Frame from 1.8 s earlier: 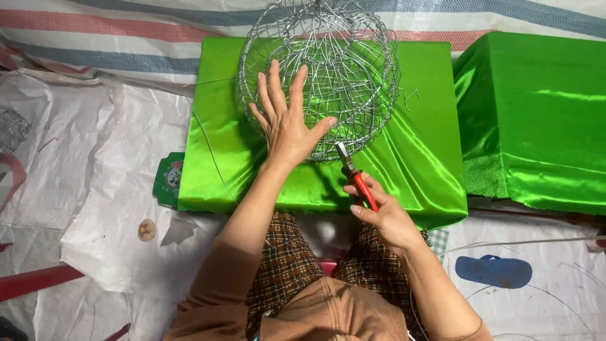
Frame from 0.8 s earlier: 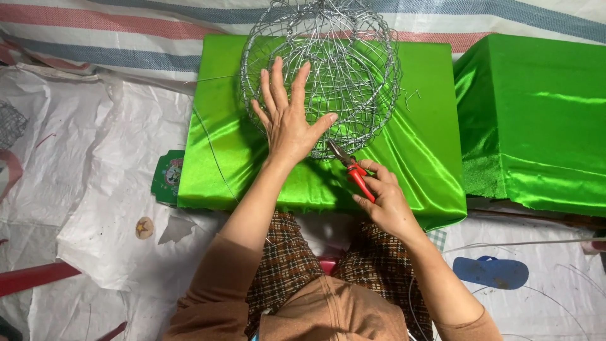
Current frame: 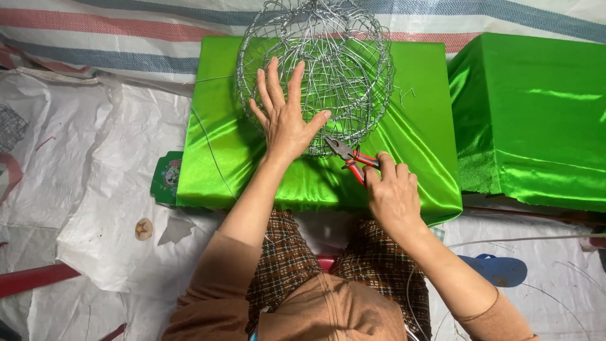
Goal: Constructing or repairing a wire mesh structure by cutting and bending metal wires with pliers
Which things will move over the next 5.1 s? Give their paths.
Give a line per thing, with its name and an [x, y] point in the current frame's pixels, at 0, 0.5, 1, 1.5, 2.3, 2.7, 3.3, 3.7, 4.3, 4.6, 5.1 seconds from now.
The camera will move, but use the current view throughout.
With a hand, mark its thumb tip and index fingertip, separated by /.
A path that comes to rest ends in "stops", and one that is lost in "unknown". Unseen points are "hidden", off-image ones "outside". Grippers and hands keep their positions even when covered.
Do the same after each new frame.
red-handled pliers: [353, 159] [349, 167] [351, 164] [347, 157] [364, 159] [359, 158] [357, 152] [361, 149] [361, 156] [376, 128] [357, 121]
right hand: [374, 179]/[373, 168] [362, 188]/[357, 173] [353, 195]/[351, 177] [349, 185]/[347, 164] [377, 191]/[372, 165] [360, 190]/[360, 170] [362, 183]/[359, 160] [364, 182]/[363, 159] [364, 187]/[361, 164] [404, 147]/[397, 136] [379, 125]/[388, 100]

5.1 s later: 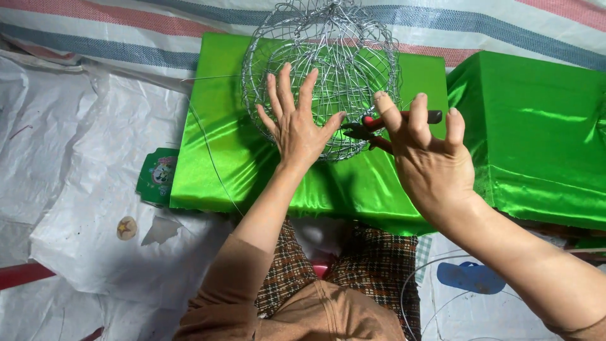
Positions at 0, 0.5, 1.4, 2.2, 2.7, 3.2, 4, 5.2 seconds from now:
red-handled pliers: [375, 131] [369, 131] [365, 122] [390, 148] [372, 143] [367, 155] [362, 148] [363, 152]
left hand: [343, 118]/[315, 71] [346, 118]/[315, 72] [345, 119]/[319, 74] [345, 100]/[314, 56] [344, 97]/[327, 54] [350, 91]/[325, 56] [347, 86]/[326, 57] [348, 89]/[326, 61]
right hand: [396, 135]/[409, 111] [375, 134]/[381, 102] [390, 112]/[376, 91] [403, 186]/[398, 163] [383, 174]/[391, 158] [371, 182]/[374, 170] [370, 180]/[374, 166] [371, 188]/[380, 149]

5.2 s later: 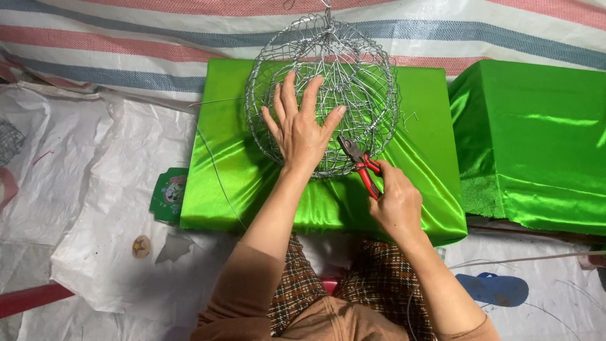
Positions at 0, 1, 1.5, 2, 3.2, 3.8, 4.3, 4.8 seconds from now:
red-handled pliers: [363, 165] [382, 177] [356, 150] [356, 146] [361, 143] [401, 167] [393, 181] [383, 179]
left hand: [343, 105]/[321, 79] [325, 99]/[317, 77] [342, 88]/[305, 50] [341, 84]/[309, 51] [344, 85]/[308, 52] [351, 92]/[304, 49] [346, 91]/[308, 48] [358, 118]/[343, 114]
right hand: [373, 200]/[379, 161] [374, 208]/[375, 187] [358, 184]/[360, 161] [364, 182]/[366, 169] [363, 175]/[372, 167] [388, 200]/[394, 192] [382, 212]/[386, 206] [374, 211]/[376, 206]

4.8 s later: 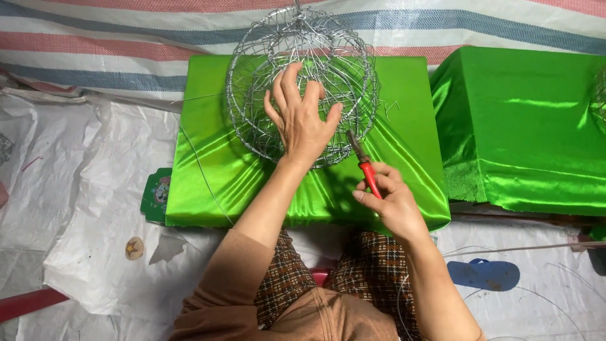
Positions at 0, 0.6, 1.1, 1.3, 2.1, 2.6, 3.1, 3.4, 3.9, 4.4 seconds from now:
red-handled pliers: [365, 165] [367, 161] [371, 145] [368, 145] [360, 145] [371, 166] [365, 157] [361, 155] [355, 157] [354, 156]
left hand: [337, 105]/[321, 102] [339, 106]/[325, 100] [338, 107]/[325, 101] [338, 107]/[325, 101] [336, 101]/[327, 93] [336, 104]/[330, 96] [332, 104]/[326, 97] [330, 106]/[325, 98] stops
right hand: [357, 197]/[360, 192] [359, 191]/[361, 192] [377, 178]/[381, 166] [377, 176]/[379, 163] [379, 166]/[384, 161] [372, 201]/[374, 195] [366, 188]/[362, 177] [362, 184]/[358, 175] [353, 190]/[349, 172] [357, 198]/[346, 172]

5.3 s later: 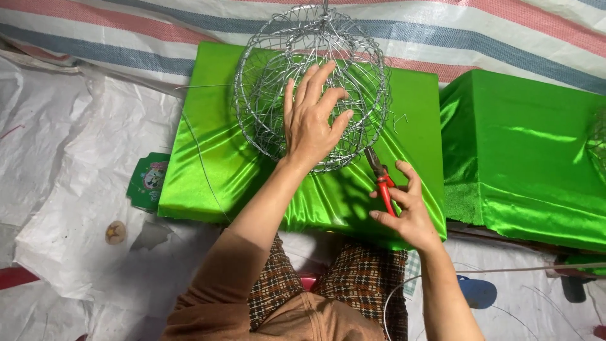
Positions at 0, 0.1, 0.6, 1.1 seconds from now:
red-handled pliers: [383, 181] [383, 185] [396, 171] [385, 188]
left hand: [348, 109]/[345, 100] [339, 96]/[341, 88] [311, 146]/[299, 126] [352, 101]/[346, 98]
right hand: [371, 217]/[372, 197] [369, 220]/[371, 201] [374, 198]/[384, 184] [372, 210]/[381, 198]

